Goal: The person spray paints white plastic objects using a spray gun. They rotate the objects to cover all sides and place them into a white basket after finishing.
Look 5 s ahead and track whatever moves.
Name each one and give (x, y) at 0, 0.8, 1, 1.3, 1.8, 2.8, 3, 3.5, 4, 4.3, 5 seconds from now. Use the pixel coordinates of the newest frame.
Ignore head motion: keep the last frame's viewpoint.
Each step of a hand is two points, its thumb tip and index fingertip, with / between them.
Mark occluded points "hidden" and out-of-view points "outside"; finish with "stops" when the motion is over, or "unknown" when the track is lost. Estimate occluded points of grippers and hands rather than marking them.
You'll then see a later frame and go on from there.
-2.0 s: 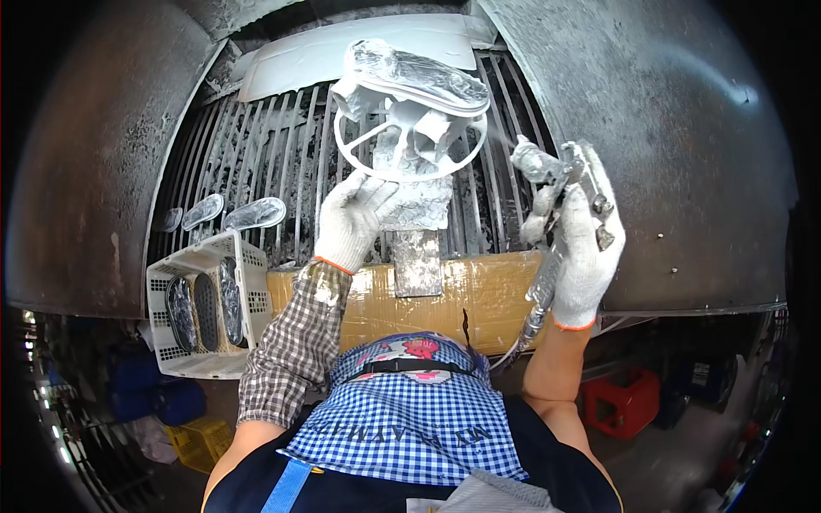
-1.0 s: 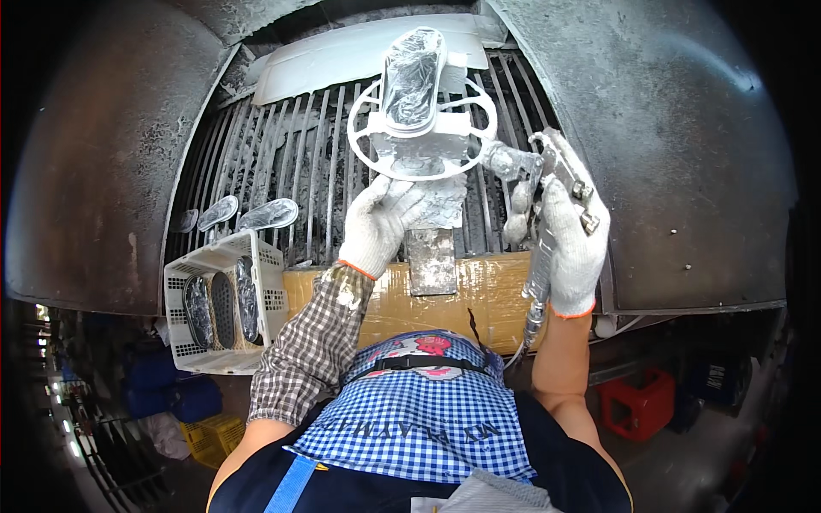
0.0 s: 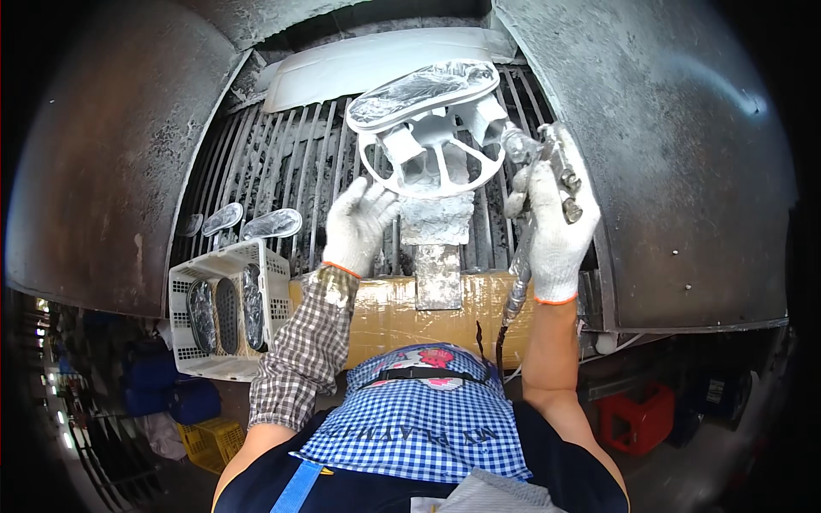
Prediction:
metal spray gun: (539, 156) (543, 230) (549, 243) (541, 258) (528, 278) (509, 278) (498, 275) (492, 273) (492, 272) (491, 272) (477, 271)
plastic-wrapped shoe sole: (422, 94) (410, 86) (412, 88) (411, 90) (308, 105) (333, 203) stops
plastic-wrapped shoe sole: (253, 305) (253, 305) (253, 305) (253, 305) (253, 305) (253, 305) (253, 305) (253, 305) (250, 302) (243, 301) (286, 256)
left hand: (358, 186)/(371, 180) (406, 192)/(425, 184) (419, 124)/(428, 120) (417, 87)/(432, 94) (309, 108)/(319, 94) (336, 207)/(349, 208) (356, 235)/(367, 237) (253, 312)/(233, 305) (262, 335)/(237, 322) (229, 322)/(233, 320) (261, 293)/(250, 270)
right hand: (534, 168)/(549, 133) (552, 226)/(554, 204) (553, 244)/(558, 219) (542, 259)/(550, 234) (528, 277)/(536, 254) (504, 278)/(512, 257) (493, 274)/(503, 252) (490, 269)/(492, 249) (487, 269)/(493, 247) (486, 269)/(493, 245) (471, 277)/(478, 247)

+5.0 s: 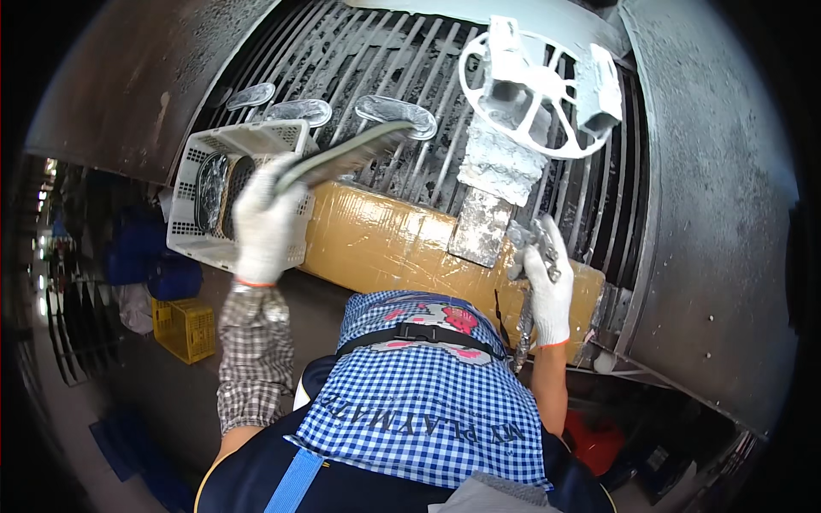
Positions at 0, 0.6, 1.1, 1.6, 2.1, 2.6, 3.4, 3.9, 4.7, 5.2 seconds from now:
metal spray gun: (535, 244) (484, 254) (537, 256) (553, 275) (558, 270) (565, 268) (612, 112) (637, 131) (678, 175) (701, 185)
plastic-wrapped shoe sole: (344, 154) (508, 201) (529, 208) (608, 46) (594, 38) (582, 35) (589, 32) (589, 32) (593, 38) (589, 39)
left hand: (296, 187)/(290, 156) (440, 214)/(463, 193) (447, 209)/(458, 174) outside outside (473, 4)/outside (501, 153)/(509, 140) (510, 157)/(515, 136) (491, 150)/(503, 133) (468, 134)/(475, 116)
right hand: (530, 249)/(543, 220) (469, 263)/(492, 206) (523, 253)/(552, 223) (544, 271)/(559, 251) (546, 270)/(564, 250) (555, 269)/(574, 246) (616, 144)/(621, 84) (639, 147)/(648, 109) (687, 184)/(690, 152) (712, 196)/(715, 168)

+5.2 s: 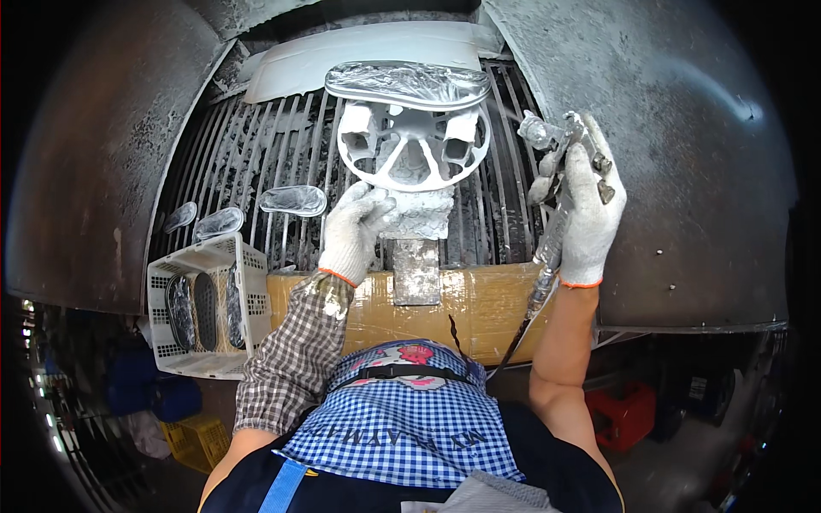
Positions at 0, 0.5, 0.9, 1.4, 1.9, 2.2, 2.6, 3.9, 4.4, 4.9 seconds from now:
metal spray gun: (564, 144) (570, 170) (570, 177) (551, 180) (509, 159) (514, 147) (534, 141) (535, 144) (575, 164) (565, 184)
left hand: (367, 200)/(371, 181) (373, 201)/(379, 186) (374, 198)/(387, 181) (337, 180)/(351, 175) (305, 155)/(327, 160) (295, 144)/(315, 147) (293, 145)/(313, 147) (348, 183)/(380, 180) (326, 178)/(356, 176) (349, 186)/(374, 191)
right hand: (574, 148)/(577, 119) (587, 183)/(589, 146) (584, 190)/(584, 153) (565, 186)/(564, 148) (520, 169)/(519, 132) (522, 153)/(524, 119) (541, 146)/(545, 116) (542, 149)/(547, 118) (577, 171)/(589, 142) (574, 194)/(583, 158)

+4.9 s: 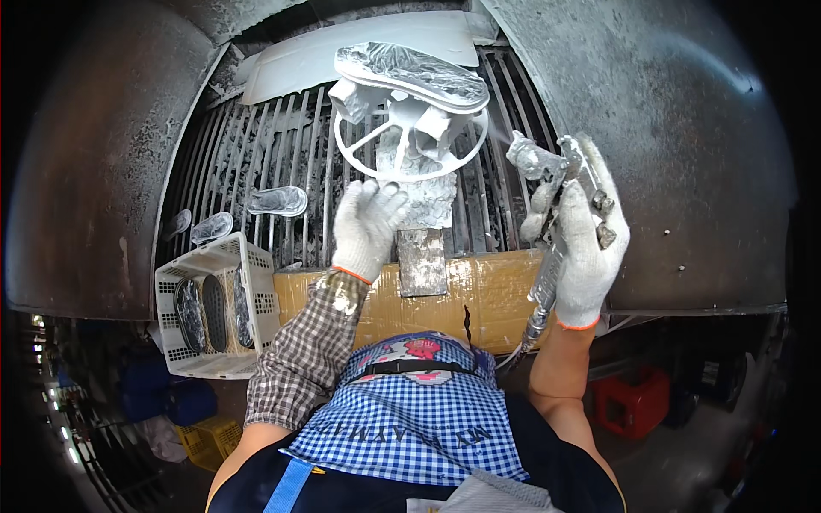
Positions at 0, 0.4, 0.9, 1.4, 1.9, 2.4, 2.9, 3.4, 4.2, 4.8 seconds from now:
metal spray gun: (564, 169) (571, 170) (530, 180) (507, 129) (536, 138) (495, 157) (532, 231) (521, 253) (503, 265) (496, 266)
plastic-wrapped shoe sole: (412, 76) (413, 79) (411, 83) (397, 80) (392, 73) (394, 71) (397, 71) (375, 70) (322, 233) (310, 221)
left hand: (352, 181)/(377, 184) (350, 175)/(382, 169) (317, 169)/(344, 164) (331, 189)/(360, 188) (346, 181)/(380, 176) (348, 182)/(367, 180) (408, 84)/(415, 93) (414, 89)/(394, 72) (321, 229)/(326, 223) (314, 242)/(327, 237)
right hand: (574, 179)/(582, 142) (579, 185)/(585, 146) (545, 191)/(547, 144) (517, 139)/(519, 105) (530, 149)/(548, 113) (495, 179)/(502, 132) (526, 240)/(537, 208) (518, 263)/(526, 233) (501, 269)/(510, 243) (492, 265)/(497, 243)

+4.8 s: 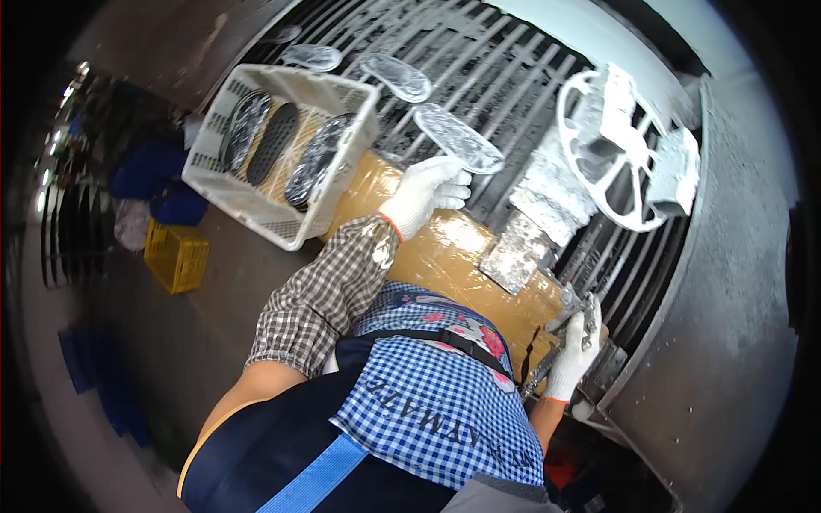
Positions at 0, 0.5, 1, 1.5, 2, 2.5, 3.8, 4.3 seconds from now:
metal spray gun: (579, 314) (575, 306) (570, 302) (569, 280) (570, 279) (567, 280) (575, 302) (579, 307)
black treaded shoe sole with wrapped top: (272, 142) (272, 142) (281, 133) (250, 123) (255, 121) (249, 136) (306, 139) (307, 95)
stack of black wrapped shoe soles: (244, 131) (244, 131) (244, 131) (244, 131) (247, 114) (243, 137) (312, 148) (368, 184)
left hand: (451, 161)/(461, 164) (289, 154)/(271, 149) (290, 165)/(265, 145) (255, 149)/(248, 137) (248, 141)/(229, 127) (248, 136)/(248, 129) (296, 168)/(279, 148) (240, 130)/(233, 113)
right hand: (580, 313)/(591, 296) (574, 303)/(585, 286) (574, 299)/(588, 284) (574, 272)/(586, 260) (574, 270)/(589, 257) (568, 273)/(582, 263) (576, 297)/(588, 285) (579, 305)/(591, 292)

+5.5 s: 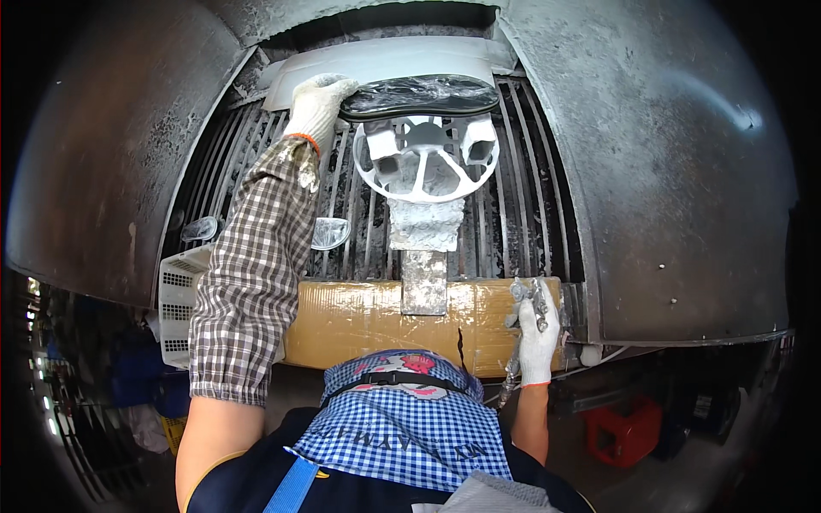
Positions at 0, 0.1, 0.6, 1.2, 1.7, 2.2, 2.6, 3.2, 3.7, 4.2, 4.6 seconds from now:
metal spray gun: (529, 300) (527, 298) (514, 279) (506, 276) (473, 209) (426, 161) (463, 157) (462, 160) (508, 158) (523, 165) (534, 159)
left hand: (353, 82)/(354, 83) (349, 87)/(346, 88) (424, 121)/(403, 90) (404, 118)/(420, 103) (343, 179)/(316, 150) (404, 211)/(416, 196) (404, 212)/(414, 197) (403, 209)/(416, 196) (394, 210)/(407, 196) (386, 205)/(399, 195) (375, 204)/(390, 192)
right hand: (522, 303)/(533, 283) (521, 302)/(532, 282) (511, 282)/(523, 260) (502, 280)/(511, 255) (475, 225)/(475, 185) (435, 177)/(437, 135) (472, 166)/(474, 137) (473, 177)/(477, 142) (513, 164)/(519, 137) (529, 172)/(539, 143) (547, 160)/(551, 135)

